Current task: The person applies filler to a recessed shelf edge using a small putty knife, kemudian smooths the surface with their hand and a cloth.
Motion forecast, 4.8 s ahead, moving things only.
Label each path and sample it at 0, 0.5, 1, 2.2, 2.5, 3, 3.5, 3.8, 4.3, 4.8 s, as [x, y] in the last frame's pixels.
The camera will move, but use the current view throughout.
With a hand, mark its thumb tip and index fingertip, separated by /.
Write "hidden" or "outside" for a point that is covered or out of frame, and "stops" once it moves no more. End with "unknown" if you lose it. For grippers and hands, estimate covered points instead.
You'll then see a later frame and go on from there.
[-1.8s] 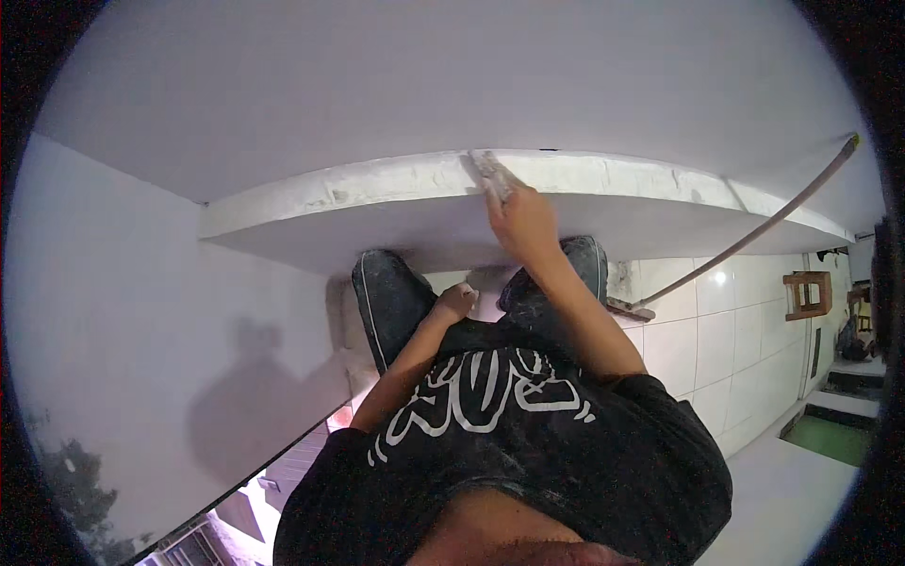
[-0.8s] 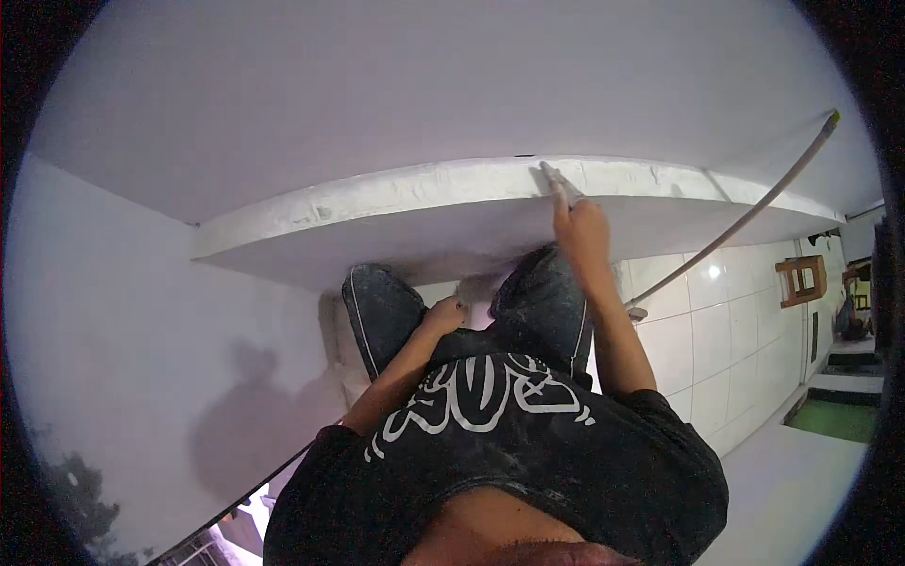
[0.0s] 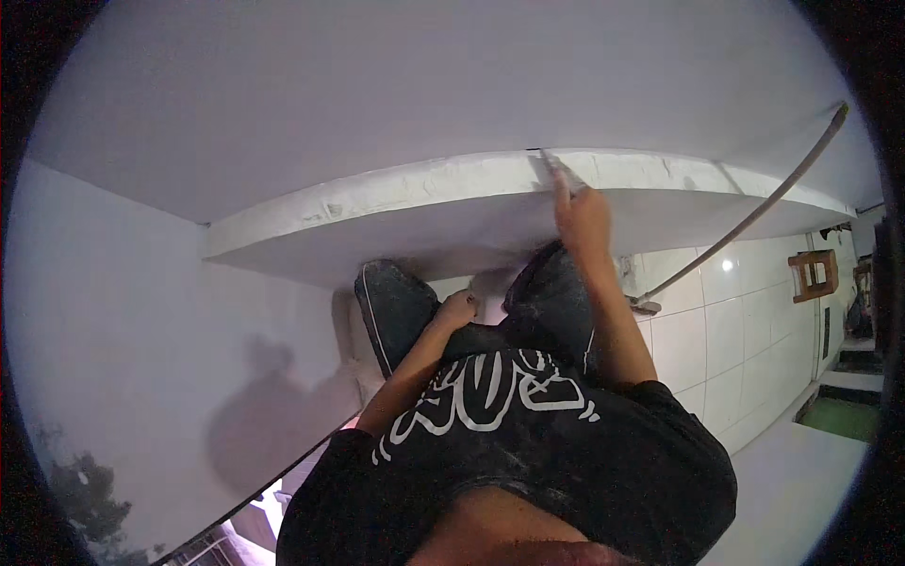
folded dusty sandpaper: [560, 173] [489, 175] [579, 178] [451, 183] [553, 176] [501, 174] [561, 176] [574, 178] [477, 182] [578, 179]
right hand: [557, 177]/[568, 203] [480, 184]/[488, 169] [572, 185]/[577, 167] [455, 196]/[446, 169] [554, 193]/[556, 177] [496, 193]/[497, 172] [553, 184]/[558, 180] [565, 183]/[569, 170] [478, 195]/[482, 178] [571, 187]/[576, 183]

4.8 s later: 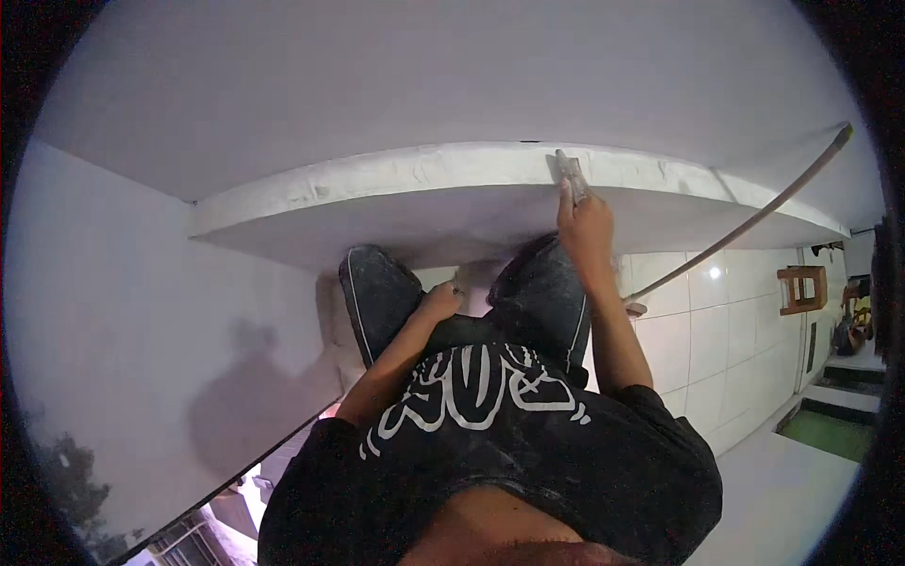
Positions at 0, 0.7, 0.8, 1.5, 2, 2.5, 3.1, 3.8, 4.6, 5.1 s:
folded dusty sandpaper: [571, 175] [578, 175] [582, 175] [565, 165] [530, 163] [471, 174] [549, 198] [526, 249] [666, 241] [575, 226]
left hand: [463, 292]/[456, 291] [458, 297]/[454, 296] [460, 297]/[457, 296] [459, 292]/[453, 292] [464, 292]/[456, 292] [462, 290]/[456, 294] [463, 285]/[452, 281] [433, 284]/[448, 282] [485, 218]/[523, 214] [497, 205]/[537, 200]
right hand: [563, 183]/[569, 179] [566, 179]/[564, 160] [578, 179]/[576, 160] [556, 160]/[554, 159] [521, 166]/[525, 157] [462, 181]/[474, 174] [546, 210]/[543, 204] [567, 246]/[520, 238] [648, 250]/[644, 211] [571, 250]/[572, 214]

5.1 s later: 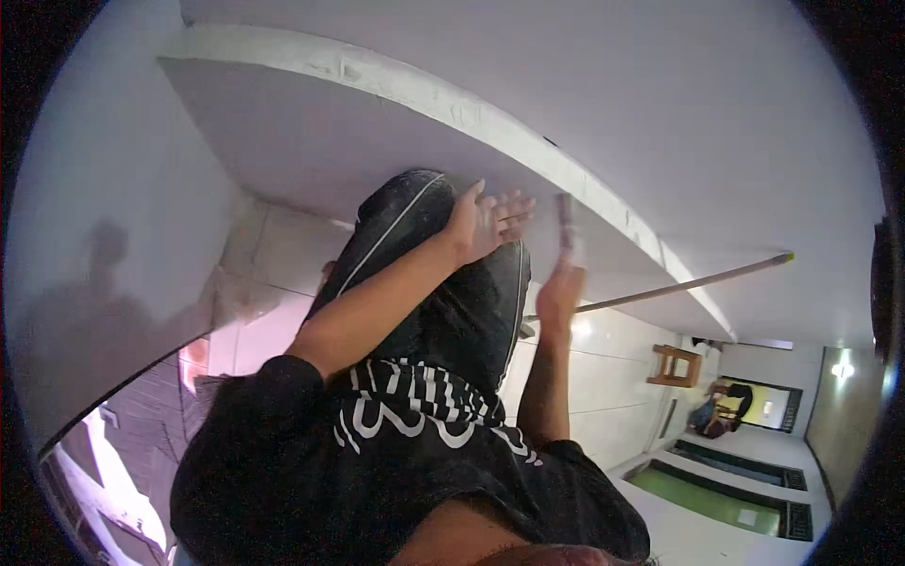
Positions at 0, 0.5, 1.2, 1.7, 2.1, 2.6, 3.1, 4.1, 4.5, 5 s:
folded dusty sandpaper: [567, 226] [464, 206] [502, 210] [481, 206] [466, 213] [602, 238] [644, 236] [616, 217] [611, 206] [594, 191]
left hand: [484, 180]/[521, 192] [455, 158]/[493, 176] [495, 203]/[490, 203] [491, 200]/[482, 203] [467, 219]/[464, 221] [544, 236]/[536, 241] [519, 295]/[511, 283] [518, 298]/[513, 293] stops
right hand: [562, 245]/[563, 216] [448, 225]/[461, 194] [497, 213]/[499, 206] [477, 211]/[489, 210] [468, 219]/[479, 213] [601, 246]/[607, 235] [647, 234]/[648, 231] [615, 222]/[618, 210] [613, 215]/[617, 198] [595, 194]/[595, 183]

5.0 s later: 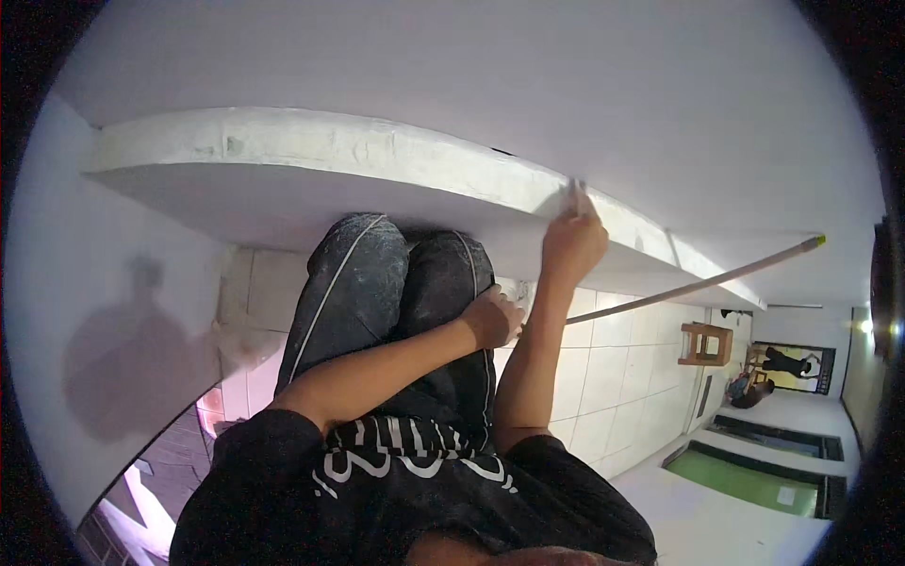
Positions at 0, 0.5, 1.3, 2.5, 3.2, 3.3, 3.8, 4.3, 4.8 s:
folded dusty sandpaper: [577, 198] [620, 225] [537, 247] [528, 254] [519, 253] [521, 255] [523, 266] stops
left hand: [513, 329]/[507, 321] [510, 331]/[506, 318] [521, 258]/[521, 266] [523, 251]/[527, 242] [520, 246]/[523, 249] [521, 247]/[523, 248] [523, 259]/[521, 260] [524, 271]/[525, 269] [520, 270]/[527, 261]
right hand: [578, 203]/[578, 187] [623, 231]/[625, 215] [556, 249]/[556, 231] [543, 250]/[549, 233] [527, 254]/[539, 238] [533, 254]/[540, 238] [540, 258]/[541, 252] [537, 252]/[540, 248] [534, 253]/[544, 254]

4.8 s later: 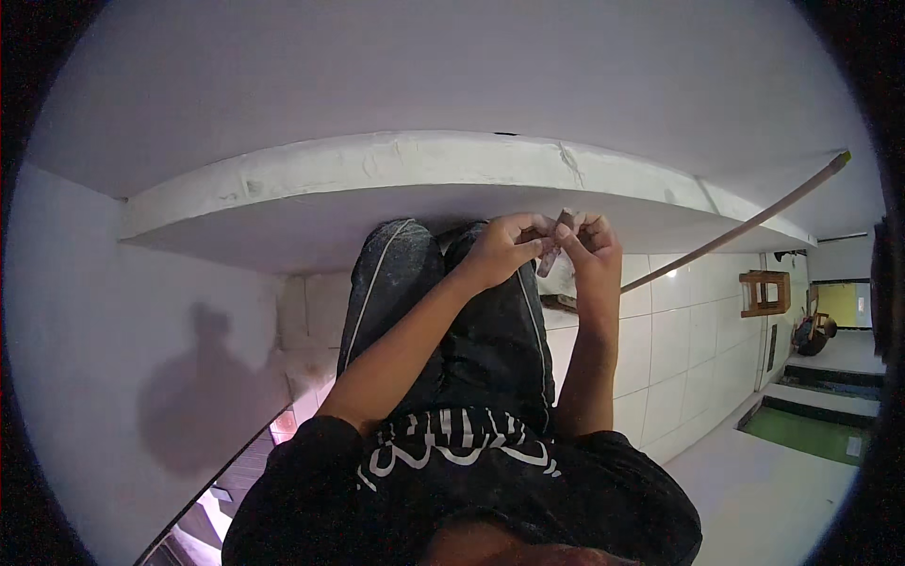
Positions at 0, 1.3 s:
folded dusty sandpaper: [556, 241] [607, 176]
left hand: [551, 245]/[556, 235] [551, 283]/[548, 269]
right hand: [560, 226]/[570, 225] [606, 169]/[612, 166]

